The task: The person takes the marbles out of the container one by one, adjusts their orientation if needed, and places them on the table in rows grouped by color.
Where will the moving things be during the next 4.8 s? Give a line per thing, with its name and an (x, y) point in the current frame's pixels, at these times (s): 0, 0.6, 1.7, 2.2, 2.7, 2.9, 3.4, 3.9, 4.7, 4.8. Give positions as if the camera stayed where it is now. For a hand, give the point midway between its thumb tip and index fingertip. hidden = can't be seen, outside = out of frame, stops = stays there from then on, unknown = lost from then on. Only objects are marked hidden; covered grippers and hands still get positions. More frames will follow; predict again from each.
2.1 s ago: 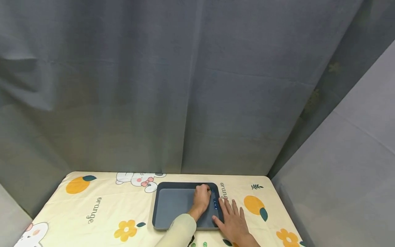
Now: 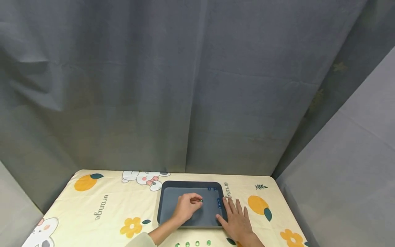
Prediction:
green glass marble: (201, 200) (177, 224) (168, 244) stops
left hand: (208, 199) (185, 223) (176, 243) (178, 243) (179, 243) (178, 242) (181, 225) (205, 208) (221, 204) (222, 204)

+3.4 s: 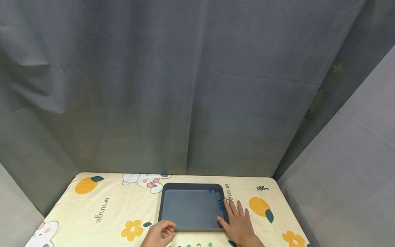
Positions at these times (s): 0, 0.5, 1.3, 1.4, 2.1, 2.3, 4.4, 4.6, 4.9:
left hand: (182, 228) (206, 210) (222, 206) (224, 206) stops

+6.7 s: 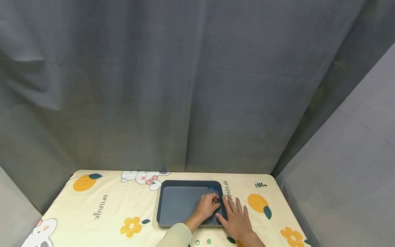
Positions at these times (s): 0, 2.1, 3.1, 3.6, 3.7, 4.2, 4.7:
left hand: (224, 199) outside outside (211, 198) (211, 194) (213, 190) (216, 186)

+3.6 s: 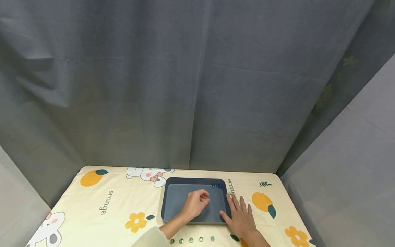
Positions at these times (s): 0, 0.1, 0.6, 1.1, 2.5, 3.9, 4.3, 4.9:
blue glass marble: (213, 185) (213, 185) (213, 185) (213, 185) (209, 204) hidden hidden hidden
left hand: (215, 196) (215, 192) (217, 188) (220, 184) (216, 203) unknown

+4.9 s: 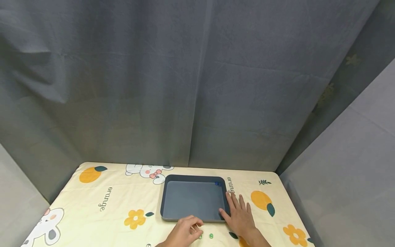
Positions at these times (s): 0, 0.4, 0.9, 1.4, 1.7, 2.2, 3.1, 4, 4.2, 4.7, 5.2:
blue glass marble: (217, 183) (217, 183) (217, 183) (217, 183) (217, 183) (216, 183) (217, 182) (217, 183) (217, 183) (217, 185) (210, 194)
left hand: (209, 226) (213, 205) (217, 194) (219, 187) (221, 184) (221, 183) (223, 183) (223, 182) (224, 182) (224, 184) (217, 193)

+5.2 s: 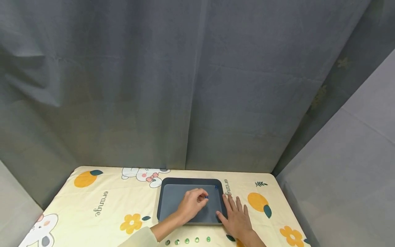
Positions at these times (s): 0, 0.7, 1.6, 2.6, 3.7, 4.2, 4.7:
blue glass marble: (207, 197) (199, 216) (183, 245) hidden hidden hidden hidden
left hand: (214, 195) (207, 214) (191, 242) outside outside (192, 243) (201, 217)

